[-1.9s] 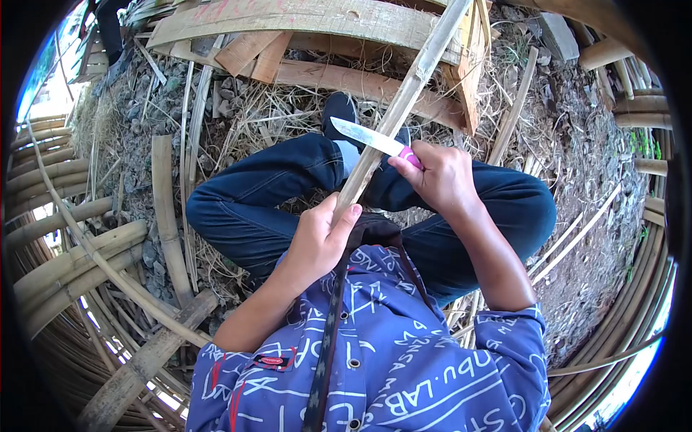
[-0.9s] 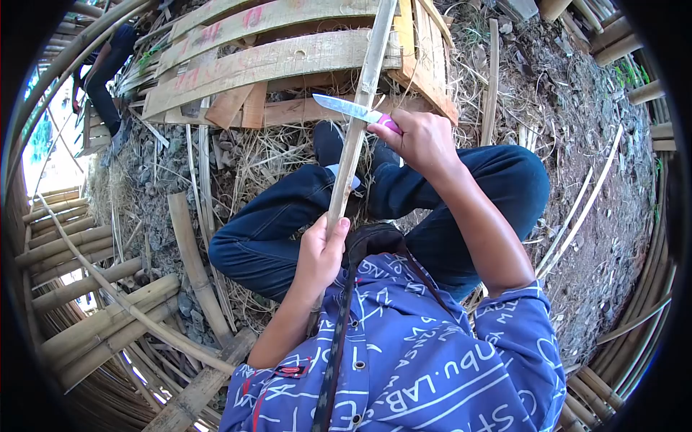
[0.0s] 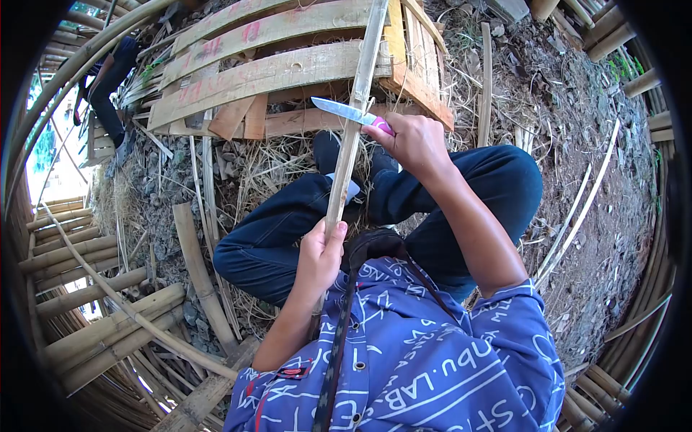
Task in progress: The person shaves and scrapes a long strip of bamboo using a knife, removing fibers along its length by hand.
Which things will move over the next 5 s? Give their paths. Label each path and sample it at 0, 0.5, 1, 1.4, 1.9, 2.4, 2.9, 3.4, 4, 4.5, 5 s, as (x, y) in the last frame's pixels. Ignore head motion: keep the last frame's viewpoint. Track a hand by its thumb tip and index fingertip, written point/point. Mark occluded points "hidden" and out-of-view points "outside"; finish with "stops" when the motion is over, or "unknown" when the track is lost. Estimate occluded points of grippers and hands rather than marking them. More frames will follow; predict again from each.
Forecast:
knife with pink handle: (358, 116) (358, 113) (357, 111) (358, 110) (360, 100) (360, 106) (361, 111) (359, 101) (359, 115) (363, 119) (358, 114)
right hand: (365, 129)/(392, 128) (365, 127)/(392, 130) (364, 124)/(391, 129) (365, 121)/(389, 127) (377, 102)/(391, 138) (389, 107)/(400, 138) (371, 124)/(399, 126) (377, 110)/(385, 141) (366, 131)/(380, 144) (366, 136)/(376, 154) (362, 126)/(380, 136)

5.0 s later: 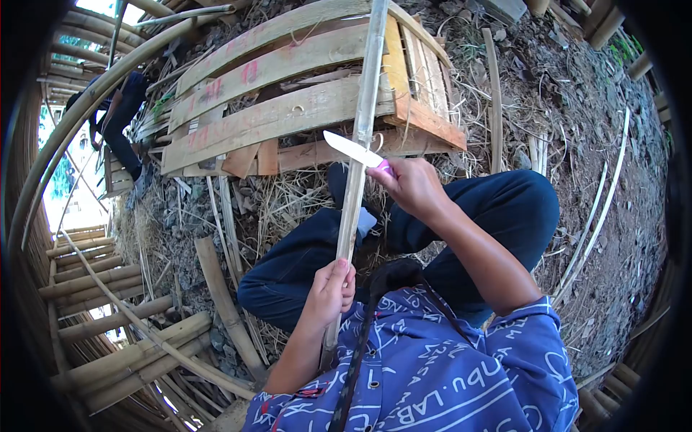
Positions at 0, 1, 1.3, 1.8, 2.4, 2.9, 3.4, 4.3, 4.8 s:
long bamboo strip: (361, 146) (337, 159) (334, 168) (338, 170) (337, 164) (335, 168) (340, 160) (343, 180) (344, 179)
knife with pink handle: (364, 156) (351, 160) (418, 105) (392, 114) (348, 141) (490, 79) (341, 189) (349, 197) (339, 234)
left hand: (341, 254)/(348, 278) (325, 262)/(333, 288) (318, 269)/(325, 295) (327, 272)/(334, 299) (324, 276)/(331, 301) (324, 276)/(330, 302) (328, 269)/(336, 292) (334, 276)/(341, 303) (334, 271)/(343, 298)
right hand: (369, 169)/(388, 175) (357, 174)/(382, 175) (410, 126)/(424, 151) (389, 132)/(408, 140) (352, 164)/(363, 157) (452, 106)/(463, 78) (359, 191)/(373, 195) (361, 207)/(380, 207) (350, 244)/(376, 238)

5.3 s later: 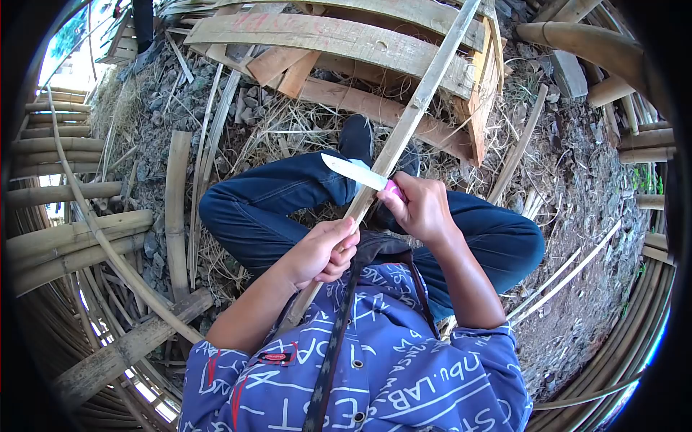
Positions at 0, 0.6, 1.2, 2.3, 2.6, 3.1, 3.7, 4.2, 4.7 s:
long bamboo strip: (405, 127) (402, 126) (405, 132) (420, 114) (421, 115) (427, 120) (410, 114) stops
knife with pink handle: (368, 177) (395, 157) (445, 119) (471, 107) (456, 124) (498, 120) (465, 133) (371, 175) (367, 183)
right hand: (376, 192)/(400, 193) (403, 176)/(418, 183) (445, 132)/(456, 145) (472, 127)/(468, 145) (428, 140)/(434, 136) (459, 120)/(458, 133) (465, 149)/(463, 161) (383, 189)/(397, 197) (381, 197)/(401, 206)

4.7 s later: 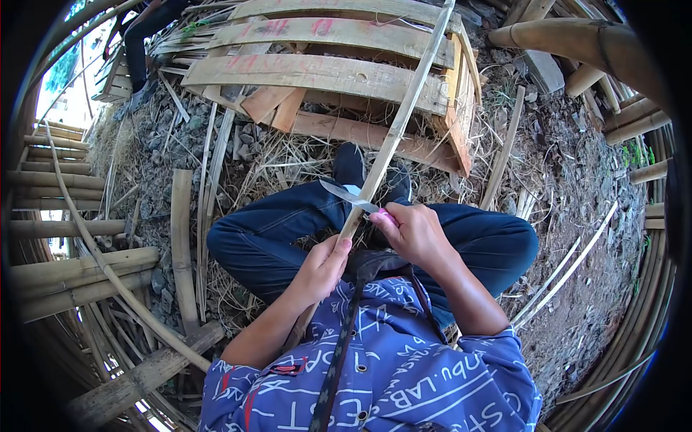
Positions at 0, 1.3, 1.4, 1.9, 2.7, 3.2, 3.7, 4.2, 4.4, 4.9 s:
knife with pink handle: (360, 203) (400, 150) (412, 146) (359, 198) (353, 202) (357, 202) (409, 150) (405, 149) (407, 146) (445, 138)
right hand: (374, 214)/(393, 221) (407, 162)/(424, 173) (417, 153)/(423, 176) (370, 213)/(386, 221) (365, 215)/(383, 218) (365, 215)/(389, 218) (413, 165)/(428, 176) (409, 165)/(425, 178) (409, 161)/(425, 171) (442, 157)/(445, 172)

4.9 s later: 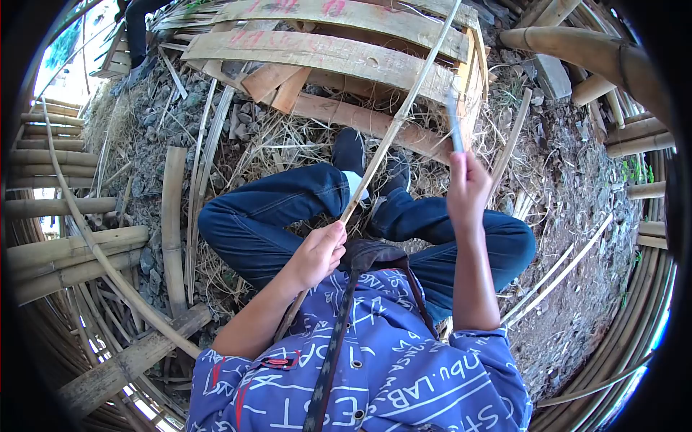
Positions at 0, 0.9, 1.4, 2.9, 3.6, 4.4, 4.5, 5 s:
long bamboo strip: (393, 131) (395, 130) (394, 128) (397, 127) (399, 128) (375, 117) (375, 120) (375, 129)
knife with pink handle: (455, 132) (399, 149) (428, 180) (420, 119) (443, 132) (528, 153) (505, 158) (365, 179)
left hand: (338, 216)/(338, 245) (340, 220)/(339, 248) (340, 218)/(338, 245) (341, 220)/(341, 247) (342, 225)/(338, 248) (324, 214)/(325, 234) (327, 216)/(329, 229) (336, 219)/(337, 233)
right hand: (451, 150)/(451, 166) (402, 165)/(415, 176) (423, 195)/(434, 202) (418, 130)/(423, 143) (411, 140)/(422, 124) (501, 153)/(508, 161) (488, 159)/(492, 166) (379, 194)/(386, 209)

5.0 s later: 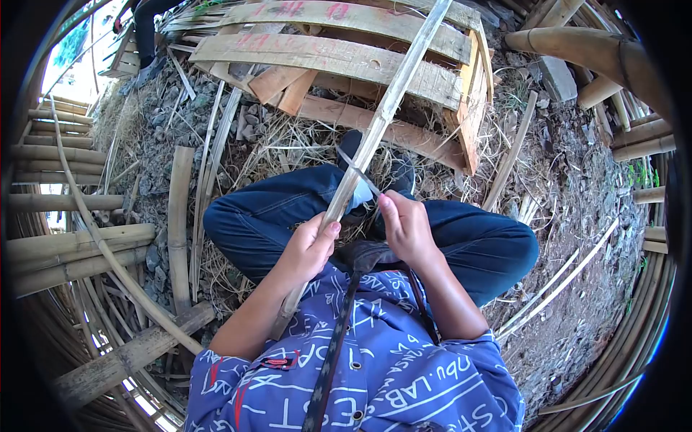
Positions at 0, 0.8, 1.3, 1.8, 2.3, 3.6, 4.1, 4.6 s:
knife with pink handle: (365, 179) (352, 181) (382, 142) (428, 137) (406, 162) (366, 182) (357, 179) (378, 139)
right hand: (379, 194)/(386, 210) (360, 194)/(383, 198) (384, 159)/(404, 165) (430, 145)/(426, 172) (386, 162)/(390, 160) (381, 197)/(389, 208) (364, 192)/(387, 197) (380, 157)/(401, 164)

